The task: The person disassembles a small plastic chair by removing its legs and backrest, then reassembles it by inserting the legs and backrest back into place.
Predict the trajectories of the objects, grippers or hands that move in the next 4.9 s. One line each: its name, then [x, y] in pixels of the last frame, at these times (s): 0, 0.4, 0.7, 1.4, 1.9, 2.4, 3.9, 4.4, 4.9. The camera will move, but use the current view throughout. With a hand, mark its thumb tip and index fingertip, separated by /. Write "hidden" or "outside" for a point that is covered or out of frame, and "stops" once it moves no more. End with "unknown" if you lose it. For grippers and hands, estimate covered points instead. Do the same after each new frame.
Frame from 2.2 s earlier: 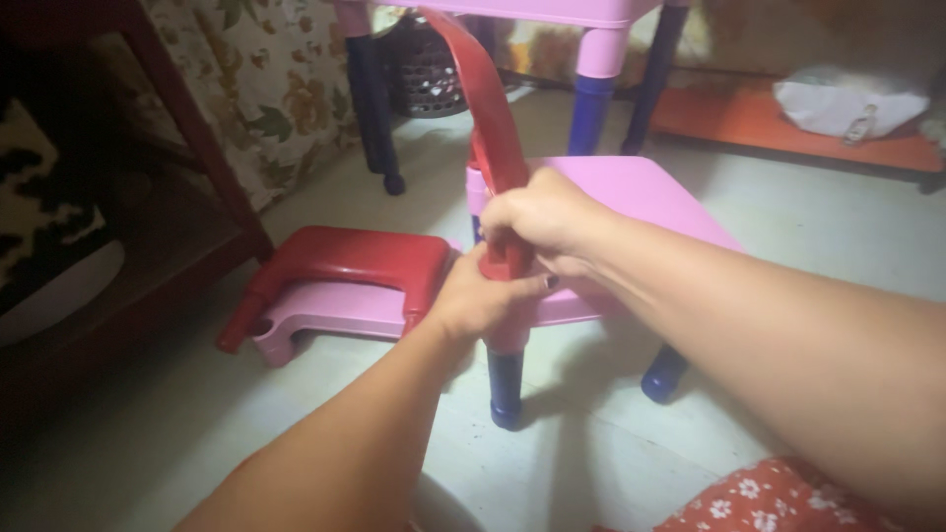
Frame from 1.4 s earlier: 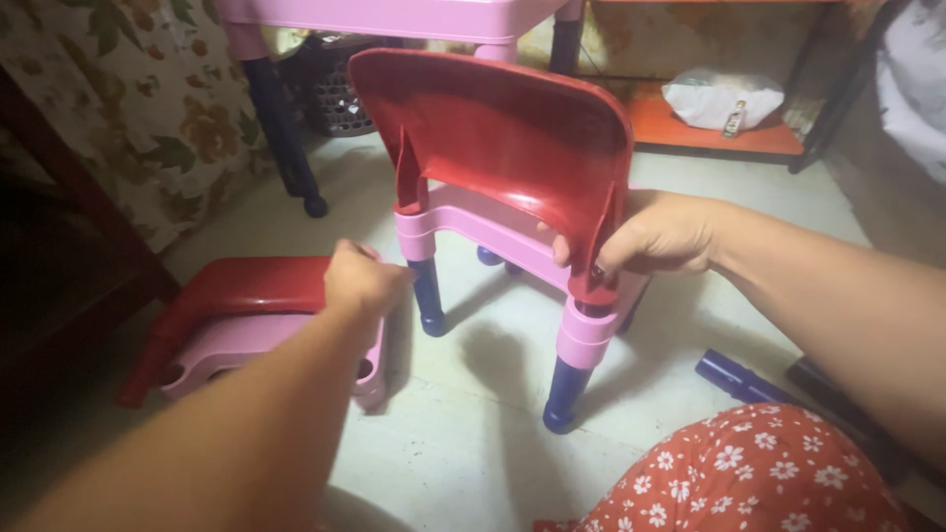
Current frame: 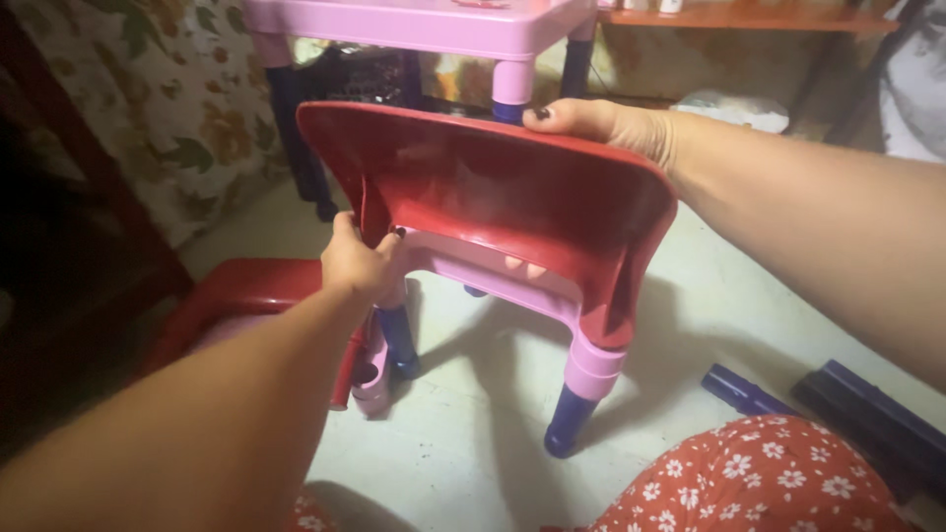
red plastic chair backrest: [492, 189] [487, 176] [516, 176] [501, 183] [501, 186] [488, 185] [457, 61] [496, 87] [496, 93]
pink plastic chair seat: [495, 273] [497, 258] [526, 255] [521, 257] [520, 263] [522, 262] [476, 231] [483, 240] [489, 235]
blue plastic chair leg: [568, 421] [573, 388] [594, 369] [591, 375] [588, 377] [590, 377] [571, 375] [560, 401] [563, 394]
blue plastic chair leg: hidden [553, 304] [551, 288] [549, 295] [546, 296] [552, 295] [537, 293] [536, 312] [540, 304]
blue plastic chair leg: [475, 290] [437, 290] [438, 285] [432, 290] [430, 292] [435, 291] [415, 299] stops
blue plastic chair leg: [398, 340] [386, 370] [408, 378] [402, 377] [402, 381] [399, 372] [374, 382] [368, 380] [371, 372]
left hand: [398, 234]/[357, 216] [388, 246]/[333, 238] [419, 264]/[356, 258] [415, 320]/[373, 299] [412, 323]/[374, 306] [414, 307]/[364, 293] [369, 298]/[343, 312] [383, 301]/[342, 294] [382, 246]/[320, 230]
right hand: [542, 118]/[501, 174] [545, 91]/[532, 127] [390, 151]/[386, 128] [384, 144]/[385, 130] [389, 149]/[388, 127] [369, 155]/[350, 140] [408, 131]/[419, 110] [505, 152]/[512, 125] [558, 155]/[565, 116]

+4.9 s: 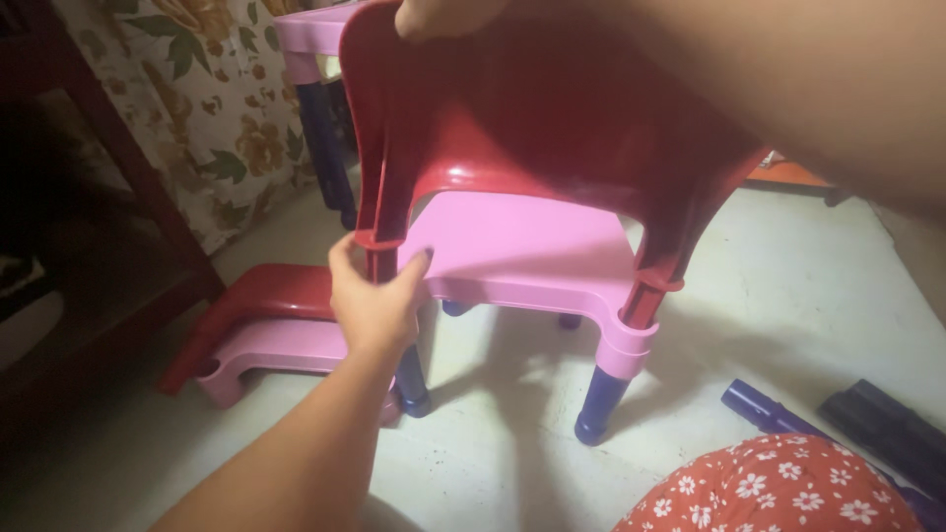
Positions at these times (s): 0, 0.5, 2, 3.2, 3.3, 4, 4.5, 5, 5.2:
red plastic chair backrest: [535, 111] [544, 111] [94, 85] [140, 367] [137, 377] [129, 389] [152, 404] [155, 416] [155, 416]
pink plastic chair seat: [517, 251] [526, 248] [526, 248] [526, 248] [526, 248] [526, 248] [569, 262] [562, 259] [510, 260]
blue plastic chair leg: [599, 405] [603, 427] [603, 427] [603, 427] [603, 427] [606, 435] [609, 442] [616, 434] [620, 426]
blue plastic chair leg: [569, 319] [570, 326] [570, 326] [570, 326] [570, 326] [570, 326] [586, 329] [580, 336] [578, 338]
blue plastic chair leg: [455, 307] [457, 311] [457, 311] hidden hidden hidden hidden [453, 326] [457, 326]
blue plastic chair leg: [411, 380] [402, 411] [402, 411] [402, 411] [402, 411] [402, 411] [410, 398] stops
left hand: [426, 255]/[367, 242] [430, 218]/[383, 223] [98, 316]/[45, 356] outside outside outside [128, 516]/outside [180, 429]/[101, 448] [324, 305]/[263, 277]
right hand: [594, 167]/[600, 131] [795, 167]/[817, 133] [391, 259]/[381, 182] [311, 427]/[335, 380] [304, 431]/[327, 404] [285, 400]/[278, 354] [392, 326]/[373, 308] [440, 296]/[428, 281] [521, 265]/[514, 247]

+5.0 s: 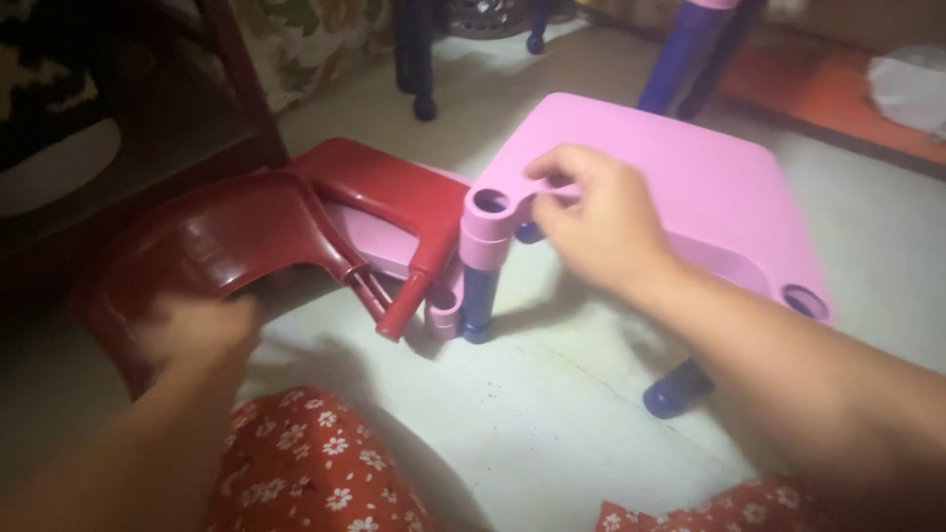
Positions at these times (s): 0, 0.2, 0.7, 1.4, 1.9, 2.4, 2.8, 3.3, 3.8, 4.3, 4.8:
pink plastic chair seat: [665, 185] [596, 173] [571, 186] [584, 156] [581, 135] [552, 175] [523, 198] [489, 213] [498, 256] [497, 247] [493, 243]
blue plastic chair leg: [680, 389] [682, 380] [657, 377] [690, 366] [822, 315] [765, 101] [727, 162] [654, 248] [668, 262] [661, 252] [770, 273]
blue plastic chair leg: [653, 275] [649, 277] [628, 279] [705, 172] [778, 70] [655, 127] [636, 105] [634, 120] [648, 131] [649, 128] [638, 116]
blue plastic chair leg: [529, 232] [540, 235] hidden hidden hidden [661, 270] [639, 245] hidden hidden hidden [631, 236]
blue plastic chair leg: [477, 301] [474, 305] [471, 306] [537, 289] [587, 276] [736, 344] [686, 358] [607, 379] [609, 386] [610, 379] [623, 372]
left hand: [239, 271]/[165, 270] [400, 175]/[339, 127] [640, 245]/[557, 178] [563, 182]/[567, 191] [544, 187]/[560, 201] [616, 167]/[563, 166] [596, 236]/[549, 176] [543, 295]/[501, 223] [560, 279]/[561, 224] [555, 251]/[559, 231] [553, 250]/[556, 230]
right hand: [544, 194]/[532, 173] [649, 179]/[645, 153] [746, 232]/[711, 239] [747, 198]/[712, 196] [658, 217]/[697, 173] [564, 274]/[607, 263] [550, 320]/[563, 268] [595, 259]/[605, 199] [591, 287]/[588, 272] [599, 268]/[597, 242] [718, 281]/[697, 242]

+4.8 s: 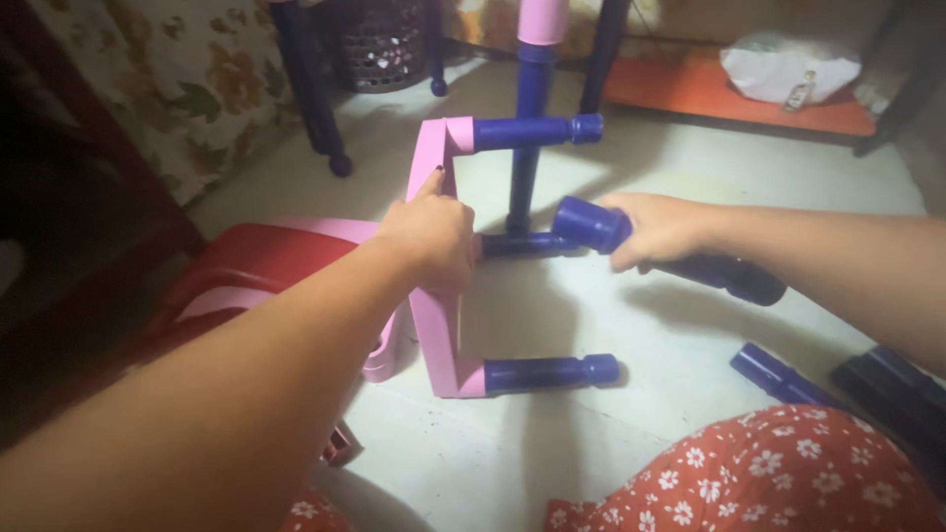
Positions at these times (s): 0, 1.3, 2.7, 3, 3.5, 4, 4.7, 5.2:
pink plastic chair seat: [438, 273] [448, 269] [475, 275] [488, 272] [484, 287] [446, 292] [452, 289] [458, 289]
blue plastic chair leg: [668, 251] [655, 318] [688, 303] [688, 303] [688, 303] [688, 303] [674, 335] [680, 349]
blue plastic chair leg: [537, 132] [568, 129] [637, 210] [636, 206] [654, 206] [675, 300] [715, 332] [715, 332]
blue plastic chair leg: [525, 245] [544, 240] [591, 327] [591, 334] [598, 331] [569, 313] [575, 311] [582, 315]
blue plastic chair leg: [551, 372] [567, 375] [458, 459] [447, 459] [459, 457] [455, 454] [470, 459] [474, 462]
left hand: [454, 273]/[457, 253] [461, 221]/[420, 176] [513, 199]/[534, 154] [512, 216]/[527, 172] [522, 197]/[529, 171] [483, 196]/[486, 169] [492, 203]/[493, 167] [532, 186]/[505, 167]
right hand: [617, 269]/[596, 236] [626, 321]/[629, 290] [565, 222]/[561, 222] [556, 236]/[556, 228] [579, 242]/[560, 238] [638, 306]/[642, 291] [647, 353]/[660, 324] [629, 316]/[654, 299]

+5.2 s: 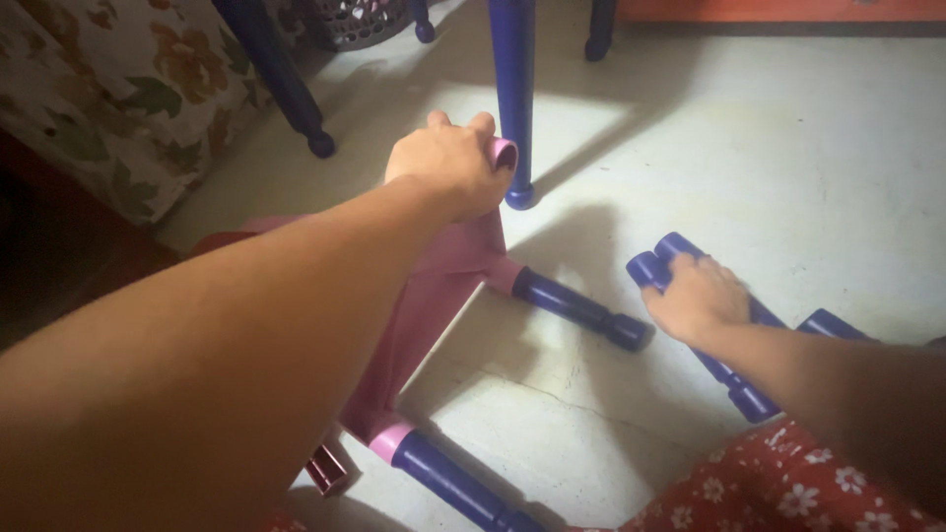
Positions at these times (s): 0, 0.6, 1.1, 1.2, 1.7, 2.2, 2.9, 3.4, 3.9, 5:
pink plastic chair seat: [436, 288] [434, 234] [434, 234] [432, 240] [438, 237] [455, 216] [457, 179] [446, 178] stops
blue plastic chair leg: [582, 309] [661, 261] [698, 248] [698, 247] [708, 255] [697, 213] [694, 138] [682, 158] [699, 172] [723, 174]
blue plastic chair leg: [461, 486] [512, 437] [551, 393] [561, 384] [599, 347] [613, 321] [618, 318] [614, 322] stops
left hand: [512, 160]/[481, 136] [474, 117]/[456, 56] [405, 176]/[351, 84] [393, 198]/[334, 111] [405, 253]/[342, 153] [432, 208]/[410, 135] [570, 140]/[564, 83] [555, 151]/[557, 92] [558, 138]/[563, 96] [544, 142]/[569, 90]
right hand: [647, 292]/[677, 269] [649, 255]/[650, 264] [667, 213]/[668, 215] [663, 207]/[667, 205] [659, 199]/[670, 186] [635, 191]/[641, 187] [603, 178]/[605, 190] [578, 184]/[586, 178] [606, 182]/[616, 139] [579, 193]/[593, 168]

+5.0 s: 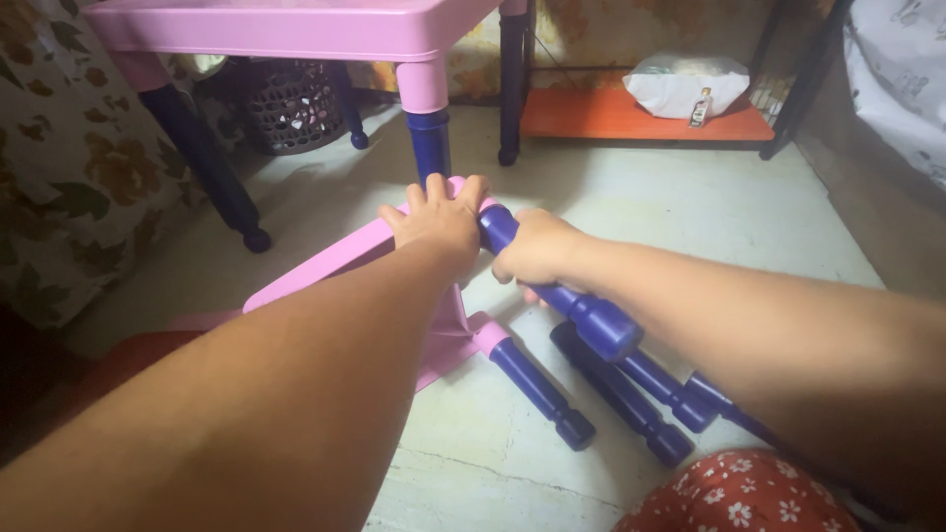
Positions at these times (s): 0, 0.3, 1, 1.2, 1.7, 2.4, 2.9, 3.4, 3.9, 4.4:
pink plastic chair seat: [377, 266] [381, 265] [388, 291] [379, 297] [359, 295] [366, 314] [392, 328] [401, 331] [412, 342] [400, 309]
blue plastic chair leg: [559, 282] [563, 282] [646, 325] [666, 341] [620, 375] [638, 400] [641, 422] stops
blue plastic chair leg: [541, 392] [542, 392] [536, 393] [539, 390] [540, 391] [544, 402] [550, 398] [624, 286] [592, 288] [572, 307]
left hand: [465, 234]/[482, 192] [468, 232]/[484, 192] [447, 236]/[466, 191] [450, 235]/[466, 187] [449, 244]/[465, 189] [482, 266]/[465, 191] [457, 248]/[446, 181] [338, 256]/[303, 185] [352, 334]/[302, 265] [506, 291]/[498, 206]
right hand: [497, 277]/[508, 255] [506, 277]/[519, 247] [593, 298]/[604, 301] [630, 329]/[644, 304] [616, 372]/[632, 345] [636, 410]/[649, 376] [548, 375]/[565, 332] [562, 273]/[573, 281] [530, 279]/[542, 277] [512, 287]/[520, 296]

